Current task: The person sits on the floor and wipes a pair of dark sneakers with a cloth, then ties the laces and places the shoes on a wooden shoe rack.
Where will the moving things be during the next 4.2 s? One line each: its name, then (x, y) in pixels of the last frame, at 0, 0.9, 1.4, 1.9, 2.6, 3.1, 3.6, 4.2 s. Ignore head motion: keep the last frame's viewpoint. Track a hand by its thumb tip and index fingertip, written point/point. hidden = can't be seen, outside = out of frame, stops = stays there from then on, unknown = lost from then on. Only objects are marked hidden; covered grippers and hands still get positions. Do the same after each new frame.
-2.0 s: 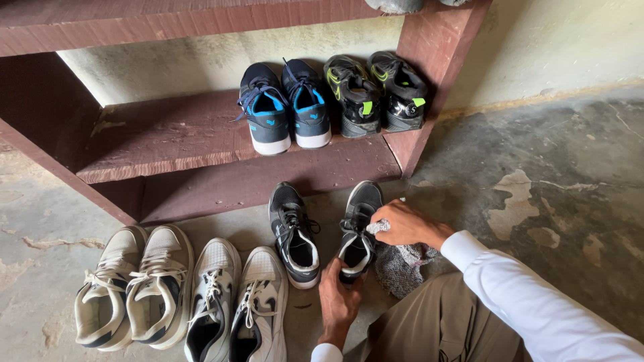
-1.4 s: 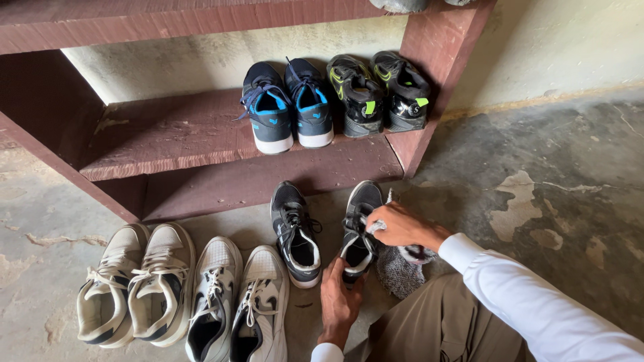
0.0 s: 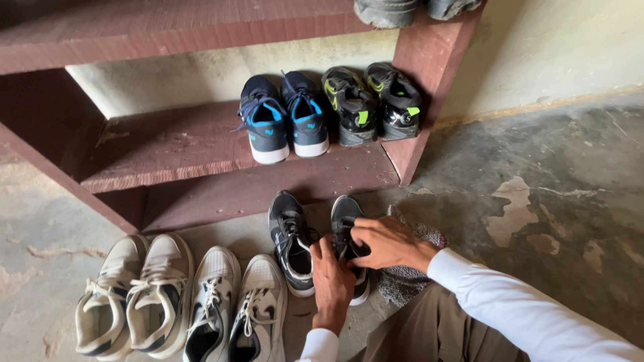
dark sneaker with white sole: (349, 246) (350, 245) (345, 249) (331, 265) (330, 265) (329, 241) (339, 258) (338, 263)
left hand: (343, 259)/(330, 237) (348, 253)/(340, 243) (329, 219)/(335, 230) (291, 202)/(304, 206) (326, 274)/(309, 226) (302, 251)/(304, 239) (337, 267)/(337, 251) (325, 262)/(326, 248)
right hand: (359, 262)/(370, 246) (367, 231)/(368, 227) (350, 245)/(356, 235) (355, 242)/(351, 214) (345, 277)/(344, 229) (359, 242)/(355, 209) (359, 255)/(344, 227) (353, 262)/(338, 231)

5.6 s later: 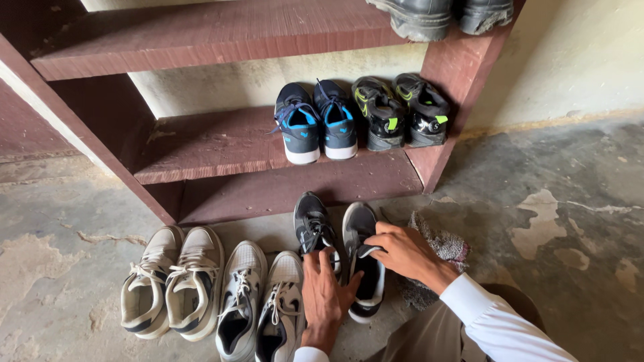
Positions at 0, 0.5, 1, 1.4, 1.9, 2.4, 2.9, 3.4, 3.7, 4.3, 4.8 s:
dark sneaker with white sole: (363, 260) (365, 275) stops
left hand: (360, 274)/(332, 249) (362, 273)/(347, 250) (348, 254)/(342, 242) (349, 243)/(348, 221) (347, 236)/(348, 218) (352, 244)/(354, 235) (330, 264)/(330, 259) (338, 267)/(339, 267) (330, 261)/(329, 260) (363, 285)/(348, 261) (341, 276)/(344, 254)
right hand: (374, 255)/(369, 241) (380, 277)/(376, 251) (371, 239)/(379, 218) (364, 244)/(352, 220) (366, 246)/(357, 211) (374, 245)/(368, 236) (428, 249)/(422, 249) (389, 266)/(387, 261) (397, 259)/(395, 255) (381, 290)/(391, 270) (388, 275)/(381, 249)

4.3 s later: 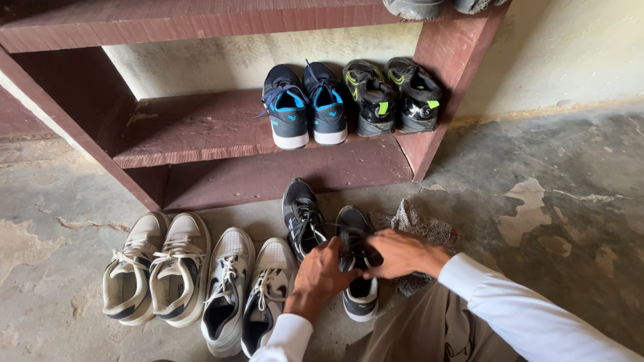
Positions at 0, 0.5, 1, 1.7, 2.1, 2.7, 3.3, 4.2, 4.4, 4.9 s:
left hand: (354, 273)/(339, 248) (331, 263)/(336, 241) (346, 278)/(342, 260) (342, 271)/(345, 256) (337, 267)/(343, 242) (338, 270)/(344, 241) (336, 271)/(341, 243) (339, 270)/(338, 248) (339, 272)/(339, 245) (349, 273)/(340, 247)
right hand: (372, 278)/(382, 258) (379, 263)/(372, 237) (372, 270)/(365, 243) (364, 254)/(354, 246) (366, 255)/(361, 251) (358, 251)/(359, 248) (359, 254)/(354, 249) (365, 257)/(366, 246) (363, 259)/(360, 246) (376, 253)/(362, 240)

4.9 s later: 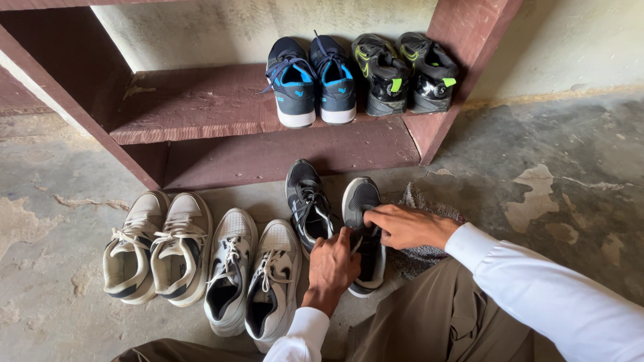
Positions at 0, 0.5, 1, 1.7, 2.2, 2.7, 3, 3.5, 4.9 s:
dark sneaker with white sole: (364, 236) (369, 247) (370, 247) (367, 247) (364, 249) (362, 249) (364, 252) (362, 255) (360, 249)
left hand: (355, 256)/(347, 230) (362, 246)/(353, 237) (357, 238)/(355, 236) (338, 247)/(333, 243) (362, 217)/(369, 223) (364, 232)/(358, 222) (357, 239)/(349, 229) (353, 242)/(344, 236) (336, 243)/(330, 244)
right hand: (384, 237)/(370, 223) (390, 226)/(391, 223) (392, 217)/(393, 216) (412, 221)/(413, 218) (382, 233)/(377, 228) (364, 224)/(357, 209) (359, 220)/(358, 214) (363, 245)/(348, 224) (400, 254)/(404, 249)

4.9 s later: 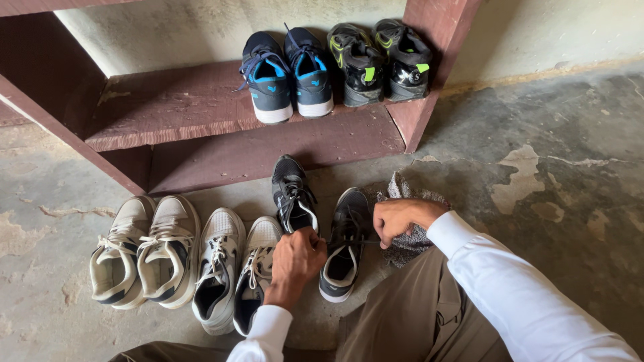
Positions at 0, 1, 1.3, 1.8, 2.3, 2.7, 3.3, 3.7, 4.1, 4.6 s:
dark sneaker with white sole: (344, 243) (348, 244) (351, 228) (356, 196) (356, 197) (340, 185) (360, 173) (353, 169) stops
dark sneaker with white sole: (295, 201) (295, 201) (295, 201) (295, 201) (295, 201) (295, 201) (303, 201) (302, 216) (320, 223) (319, 224)
left hand: (320, 239)/(314, 240) (341, 245)/(341, 245) (325, 239)/(329, 218) (322, 213)/(321, 197) (326, 207)/(327, 189) (336, 189)/(333, 175) (312, 208)/(297, 187) (296, 233)/(290, 208) (305, 235)/(303, 234) (297, 225)/(298, 233)
right hand: (385, 247)/(389, 242) (375, 218)/(374, 212) (363, 206)/(373, 211) (365, 179)/(353, 179) (368, 180)/(361, 179) (363, 192)/(375, 165) (373, 181)/(381, 167) (332, 213)/(332, 193) (338, 216)/(338, 210) (340, 202)/(337, 197)

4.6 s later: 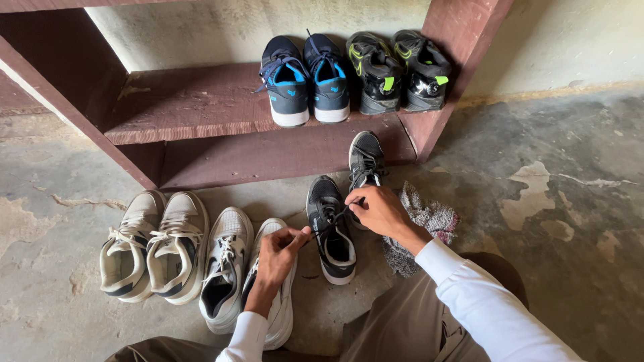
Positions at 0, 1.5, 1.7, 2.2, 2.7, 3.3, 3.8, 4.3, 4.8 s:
left hand: (307, 228)/(308, 237) (225, 203)/(230, 199) (265, 209)/(259, 191) (331, 246)/(320, 218) (342, 247)/(331, 223) (298, 210)/(270, 209) (341, 244)/(319, 218) (322, 243)/(325, 232) (336, 245)/(330, 213)
right hand: (351, 207)/(349, 203) (347, 238)/(341, 222) (341, 230)/(346, 222) (341, 233)/(332, 208) (368, 175)/(367, 153) (405, 157)/(412, 149) (352, 238)/(354, 212) (358, 218)/(357, 210) (361, 230)/(353, 231)

